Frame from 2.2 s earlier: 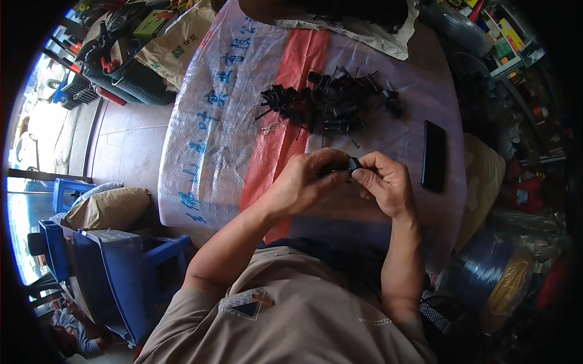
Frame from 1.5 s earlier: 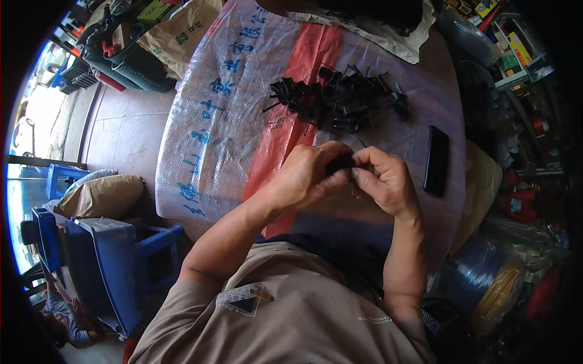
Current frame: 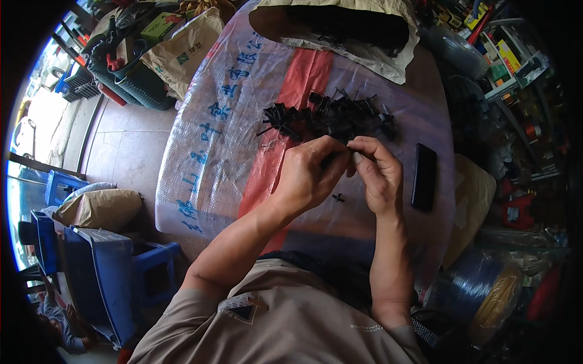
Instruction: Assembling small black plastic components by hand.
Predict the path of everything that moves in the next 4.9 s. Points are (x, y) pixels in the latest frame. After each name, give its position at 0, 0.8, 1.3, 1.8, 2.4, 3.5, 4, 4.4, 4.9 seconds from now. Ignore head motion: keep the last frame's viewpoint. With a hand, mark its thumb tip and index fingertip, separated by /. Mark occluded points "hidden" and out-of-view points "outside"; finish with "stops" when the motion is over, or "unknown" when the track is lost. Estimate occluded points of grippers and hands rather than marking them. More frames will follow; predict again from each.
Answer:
bunch of black plastic parts: (328, 160) (325, 175) (293, 168) (235, 136) hidden hidden hidden hidden hidden
small black plastic part: (347, 150) (348, 174) hidden hidden hidden hidden hidden hidden hidden
small black plastic part: hidden (350, 143) (339, 136) (354, 138) (324, 131) (344, 188) (336, 187) (318, 163) hidden
left hand: (345, 158)/(343, 156) (342, 179)/(347, 168) (298, 139)/(315, 137) (226, 97)/(234, 101) (311, 142)/(308, 129) (334, 184)/(340, 187) (331, 197)/(338, 178) (322, 169)/(325, 160) (352, 155)/(352, 135)
right hand: (358, 156)/(351, 146) (354, 179)/(350, 178) (338, 143)/(341, 132) (371, 127)/(366, 117) (348, 126)/(342, 117) (347, 196)/(345, 189) (342, 195)/(342, 198) (354, 160)/(358, 155) (363, 156)/(367, 150)

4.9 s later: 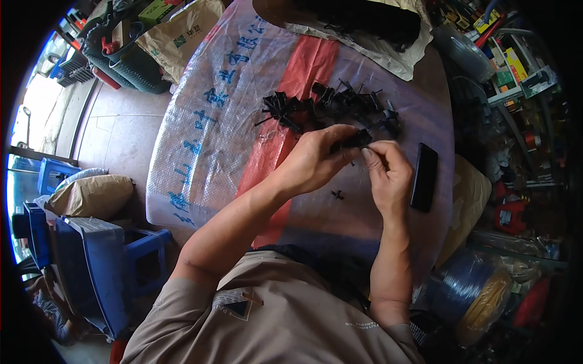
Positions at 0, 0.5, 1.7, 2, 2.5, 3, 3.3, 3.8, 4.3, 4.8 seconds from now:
small black plastic part: (358, 139) (359, 148) (345, 166) (350, 175) (329, 159) hidden hidden hidden hidden hidden
small black plastic part: hidden hidden (352, 142) (352, 142) (350, 144) (356, 145) (359, 147) (356, 154) (351, 168) (322, 174)
left hand: (355, 152)/(355, 130) (358, 163)/(357, 156) (338, 167)/(348, 155) (347, 185)/(358, 169) (327, 160)/(339, 151) (339, 153)/(337, 142) (354, 158)/(351, 146) (348, 161)/(349, 155) (345, 166)/(346, 163) (322, 186)/(323, 168)
right hand: (365, 153)/(370, 147) (370, 161)/(370, 151) (359, 199)/(355, 180) (355, 178)/(358, 180) (355, 163)/(354, 154) (374, 148)/(368, 142) (374, 152)/(368, 143) (363, 158)/(361, 150) (353, 172)/(352, 166) (334, 181)/(331, 181)

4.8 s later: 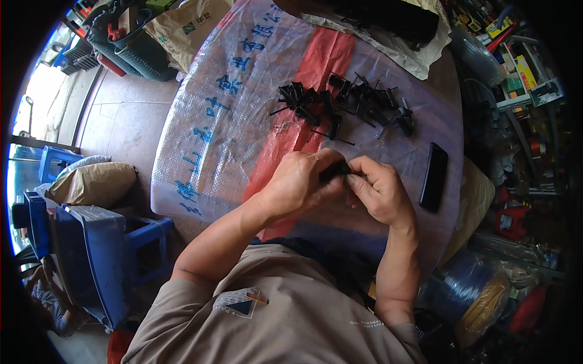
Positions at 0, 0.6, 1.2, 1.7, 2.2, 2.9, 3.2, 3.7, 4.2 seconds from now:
small black plastic part: (340, 168) (312, 139) hidden hidden hidden hidden hidden hidden hidden
small black plastic part: (334, 126) (334, 126) (352, 131) (366, 149) (360, 148) (339, 169) (285, 120) hidden hidden
small black plastic part: hidden hidden hidden hidden hidden hidden hidden (339, 100) (355, 132)
left hand: (337, 181)/(339, 163) (310, 121)/(328, 120) (346, 136)/(348, 124) (359, 155)/(361, 149) (356, 151)/(357, 140) (334, 181)/(339, 162) (280, 130)/(286, 117) (208, 72)/(210, 57) (351, 147)/(342, 125)
right hand: (350, 176)/(347, 175) (353, 148)/(356, 134) (365, 153)/(367, 147) (376, 155)/(375, 147) (370, 154)/(374, 139) (347, 176)/(349, 175) (318, 134)/(315, 123) (341, 106)/(342, 95) (372, 129)/(366, 122)

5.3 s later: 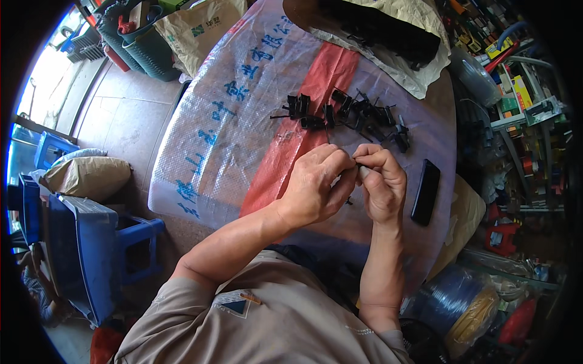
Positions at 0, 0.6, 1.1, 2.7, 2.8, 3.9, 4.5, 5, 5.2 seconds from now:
small black plastic part: (354, 164) (352, 170) (318, 164) hidden hidden hidden hidden hidden hidden
small black plastic part: (312, 123) (312, 123) (312, 123) (349, 167) (348, 168) hidden hidden hidden hidden
small black plastic part: hidden hidden hidden hidden hidden (343, 158) (323, 154) hidden hidden
small black plastic part: (329, 116) (329, 116) (329, 116) (329, 116) (329, 116) (329, 116) (329, 116) (338, 113) (340, 130)
left hand: (348, 173)/(350, 168) (343, 170)/(347, 167) (317, 174)/(317, 162) (350, 178)/(358, 165) (349, 177)/(357, 164) (341, 148)/(349, 146) (323, 164)/(317, 156) (285, 131)/(291, 125) (298, 130)/(292, 133)
right hand: (365, 170)/(361, 161) (355, 176)/(352, 172) (327, 171)/(325, 168) (354, 173)/(355, 175) (353, 173)/(354, 175) (354, 151)/(350, 149) (334, 155)/(331, 148) (338, 117)/(336, 96) (350, 124)/(352, 124)

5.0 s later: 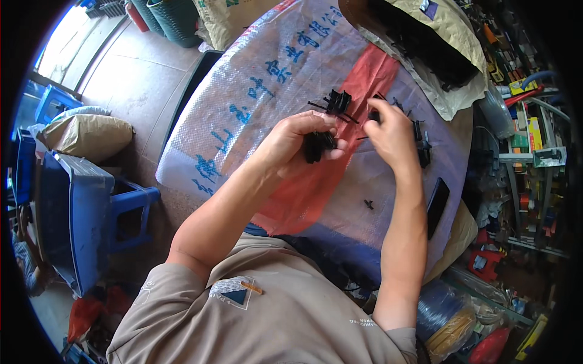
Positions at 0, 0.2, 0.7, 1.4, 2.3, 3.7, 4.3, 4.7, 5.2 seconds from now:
small black plastic part: (373, 116) (376, 135) (390, 155) (384, 163) (371, 166) hidden hidden hidden hidden
small black plastic part: hidden hidden (344, 102) (344, 102) (344, 102) (368, 131) (378, 147) (365, 131) (365, 146)
bunch of black plastic parts: (317, 145) (320, 148) hidden hidden (338, 187) (347, 133) (356, 151) (351, 148) (343, 145)
left hand: (324, 124)/(331, 119) (339, 127)/(331, 128) (382, 166)/(389, 148) (378, 172)/(380, 167) (363, 157)/(368, 167) (371, 147)/(368, 122) (376, 155)/(373, 150) (360, 132)/(361, 121) (365, 155)/(368, 136)
right hand: (372, 120)/(373, 99) (387, 131)/(388, 132) (404, 148)/(396, 155) (391, 170)/(392, 162) (378, 170)/(375, 172) (380, 141)/(387, 131) (389, 152)/(387, 144) (382, 157)/(386, 144) (373, 151)/(369, 151)

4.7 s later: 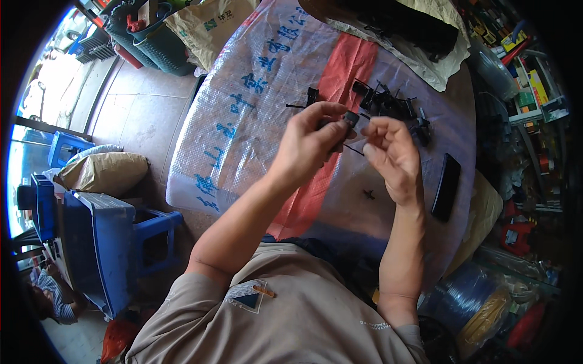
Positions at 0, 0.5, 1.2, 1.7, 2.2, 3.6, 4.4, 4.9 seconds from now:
small black plastic part: (350, 120) (349, 135) (278, 120) hidden hidden hidden hidden hidden
small black plastic part: (312, 96) (312, 96) (309, 104) (335, 109) (361, 126) (341, 151) (347, 146) (358, 140)
bunch of black plastic parts: (335, 140) (325, 139) (264, 135) (297, 114) (329, 131) (323, 152) (337, 146) (346, 142)
left hand: (343, 122)/(345, 111) (348, 144)/(351, 124) (268, 103)/(283, 101) (328, 119)/(324, 103) (351, 131)/(349, 127) (341, 165)/(344, 152) (345, 160)/(348, 148) (351, 152)/(357, 137)
right hand: (369, 143)/(371, 128) (359, 139)/(356, 140) (320, 99)/(309, 89) (352, 109)/(348, 106) (366, 130)/(361, 121) (352, 161)/(345, 158) (359, 154)/(355, 152) (364, 152)/(361, 144)

